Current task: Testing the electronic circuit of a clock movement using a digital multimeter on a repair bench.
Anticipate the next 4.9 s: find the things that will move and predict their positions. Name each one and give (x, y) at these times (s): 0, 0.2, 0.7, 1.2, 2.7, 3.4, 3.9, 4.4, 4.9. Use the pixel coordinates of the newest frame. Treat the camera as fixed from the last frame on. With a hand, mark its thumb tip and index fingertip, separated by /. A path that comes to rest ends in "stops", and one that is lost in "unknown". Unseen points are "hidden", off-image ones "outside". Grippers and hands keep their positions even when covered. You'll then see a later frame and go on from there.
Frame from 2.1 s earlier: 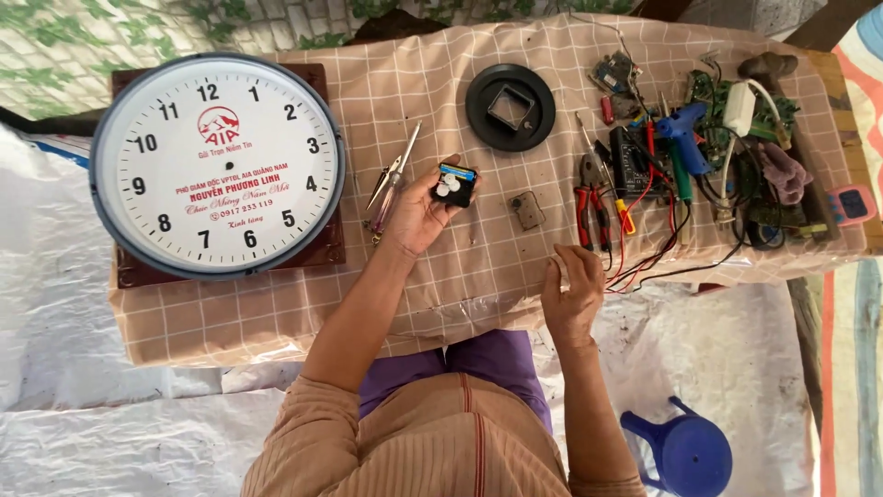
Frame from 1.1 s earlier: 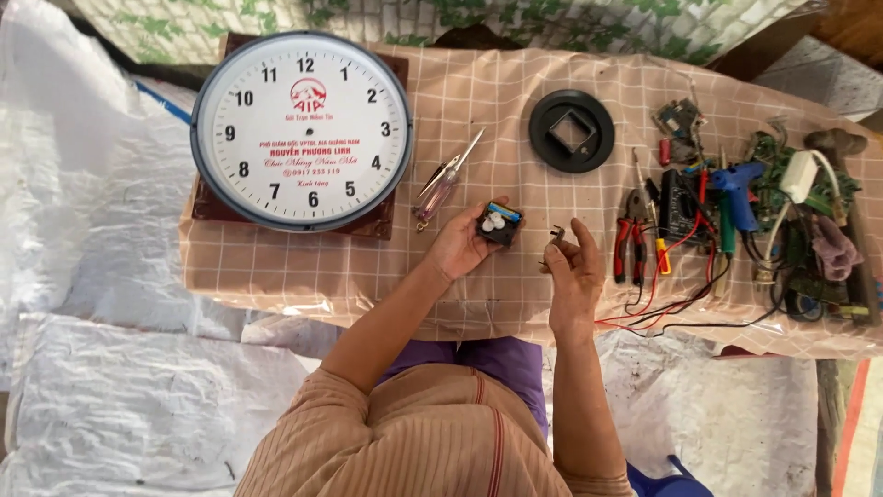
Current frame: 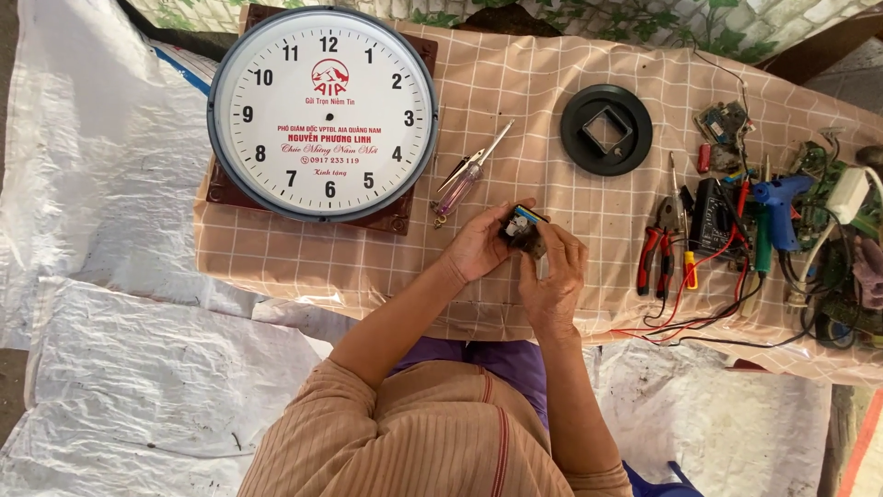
left hand: (507, 201)/(534, 201) (506, 201)/(532, 200) (506, 203)/(532, 201) (507, 205)/(531, 203) (520, 226)/(532, 202) (510, 211)/(530, 203) (508, 207)/(530, 205) (509, 205)/(530, 209) (518, 220)/(532, 204)

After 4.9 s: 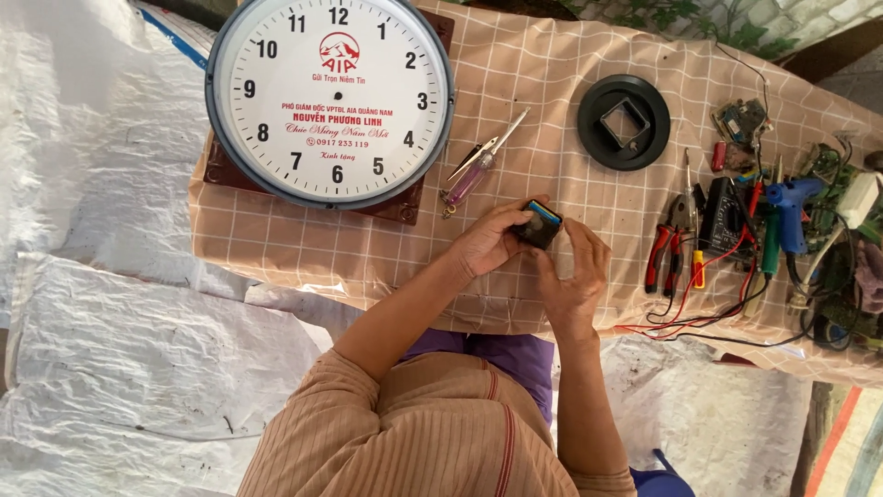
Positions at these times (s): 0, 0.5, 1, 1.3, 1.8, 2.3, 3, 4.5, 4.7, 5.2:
left hand: (531, 215)/(546, 198) (531, 210)/(551, 194) (535, 211)/(556, 194) (537, 212)/(558, 196) (528, 213)/(545, 198) (521, 205)/(538, 199) (522, 205)/(542, 198) (528, 220)/(545, 199) (528, 219)/(544, 198) (515, 203)/(540, 198)
right hand: (534, 248)/(566, 221) (566, 259)/(577, 245) (567, 263)/(576, 247) (565, 254)/(577, 239) (540, 248)/(566, 220) (526, 245)/(543, 213) (546, 249)/(554, 214) (542, 246)/(550, 252) stops

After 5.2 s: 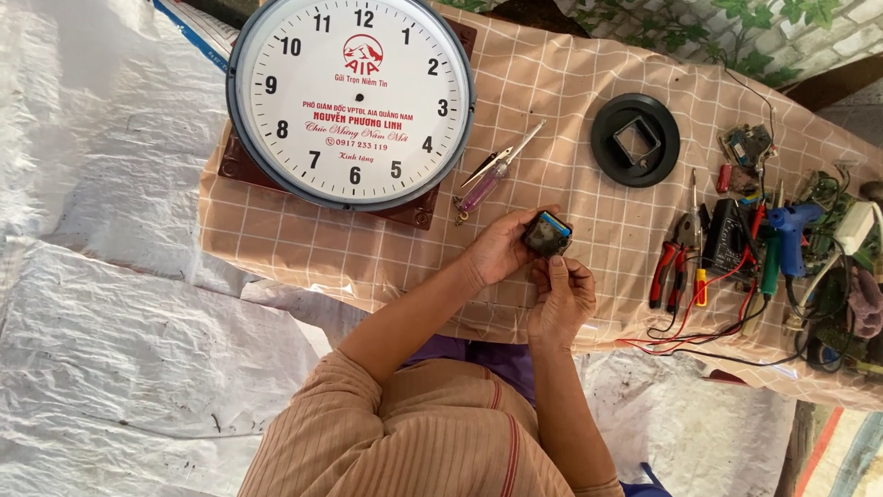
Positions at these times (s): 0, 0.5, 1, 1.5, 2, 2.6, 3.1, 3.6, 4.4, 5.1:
small black clock movement: (548, 235) (548, 235) (548, 233) (555, 234) (558, 238) (559, 240) (562, 241) (565, 243) (560, 245) (580, 243)
small translucent movement cover: (545, 239) (546, 239) (545, 237) (551, 238) (554, 241) (555, 243) (560, 244) (562, 247) (556, 249) (578, 247)
left hand: (532, 212)/(557, 208) (544, 232)/(560, 211) (545, 225)/(561, 206) (553, 227)/(574, 209) (563, 232)/(586, 216) (562, 232)/(583, 217) (566, 237)/(578, 214) (572, 240)/(585, 216) (552, 229)/(559, 218) (569, 227)/(576, 216)
right hand: (557, 255)/(563, 264) (555, 254)/(561, 261) (557, 254)/(562, 251) (564, 257)/(566, 250) (565, 256)/(568, 251) (565, 256)/(569, 253) (566, 252)/(571, 250) (580, 249)/(577, 248) (576, 251)/(571, 251) (599, 250)/(594, 251)

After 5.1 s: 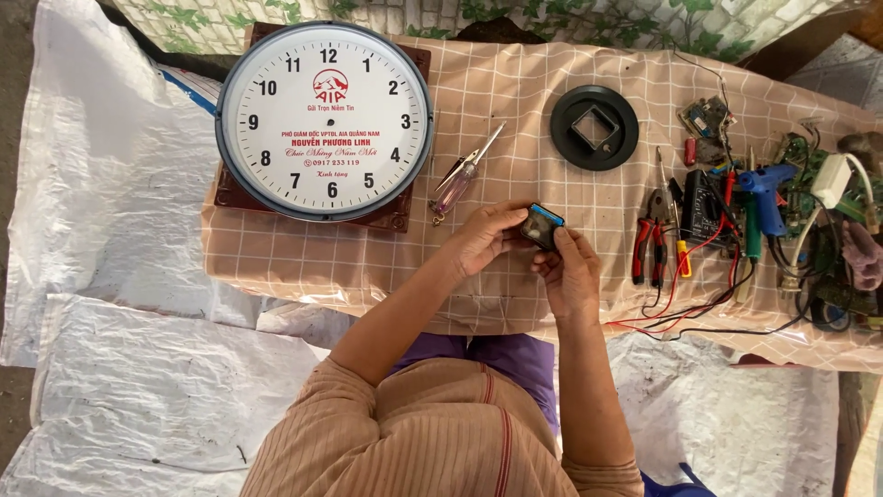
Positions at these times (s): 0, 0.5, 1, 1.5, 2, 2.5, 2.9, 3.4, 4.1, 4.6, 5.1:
small black clock movement: (541, 226) (542, 225) (551, 219) (552, 225) (574, 224) (528, 244) (518, 247) (514, 242) (519, 240) (510, 228) (505, 224)
small translucent movement cover: (539, 231) (539, 229) (549, 223) (551, 229) (572, 228) hidden hidden hidden hidden hidden hidden
left hand: (526, 212)/(534, 203) (534, 218)/(537, 198) (547, 212)/(541, 198) (548, 222)/(542, 201) (521, 193)/(528, 191) (516, 234)/(518, 231) (511, 246)/(512, 227) (511, 247)/(510, 219) (518, 242)/(517, 218) (505, 232)/(503, 206) (498, 226)/(498, 202)
right hand: (559, 230)/(557, 233) (549, 233)/(553, 225) (560, 228)/(556, 218) (552, 237)/(565, 216) (572, 237)/(595, 220) (542, 253)/(537, 242) (532, 262)/(524, 245) (532, 255)/(541, 234) (532, 247)/(541, 231) (578, 184)/(594, 151) (591, 153)/(602, 126)

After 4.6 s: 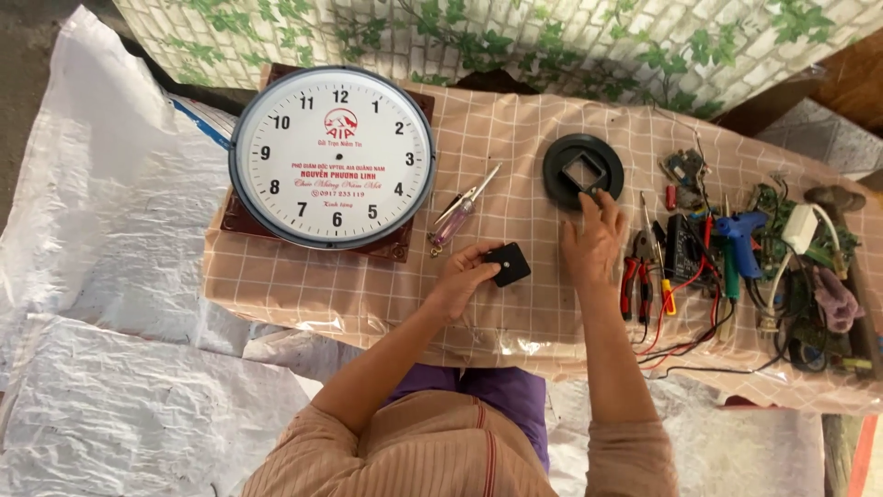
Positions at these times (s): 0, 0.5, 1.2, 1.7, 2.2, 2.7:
small black clock movement: (506, 264) (502, 259) (501, 261) (520, 270) (532, 272) (541, 273)
round black mounting plate with square opening: (582, 171) (593, 173) (560, 255) (534, 271) stops
left hand: (502, 267)/(500, 242) (495, 261)/(496, 238) (495, 265)/(495, 241) (514, 274)/(514, 246) (528, 271)/(531, 249) (536, 260)/(535, 258)
right hand: (569, 224)/(584, 195) (581, 197)/(591, 173) (594, 274)/(593, 267) (568, 278)/(580, 268) (562, 291)/(578, 268) (552, 288)/(556, 271)

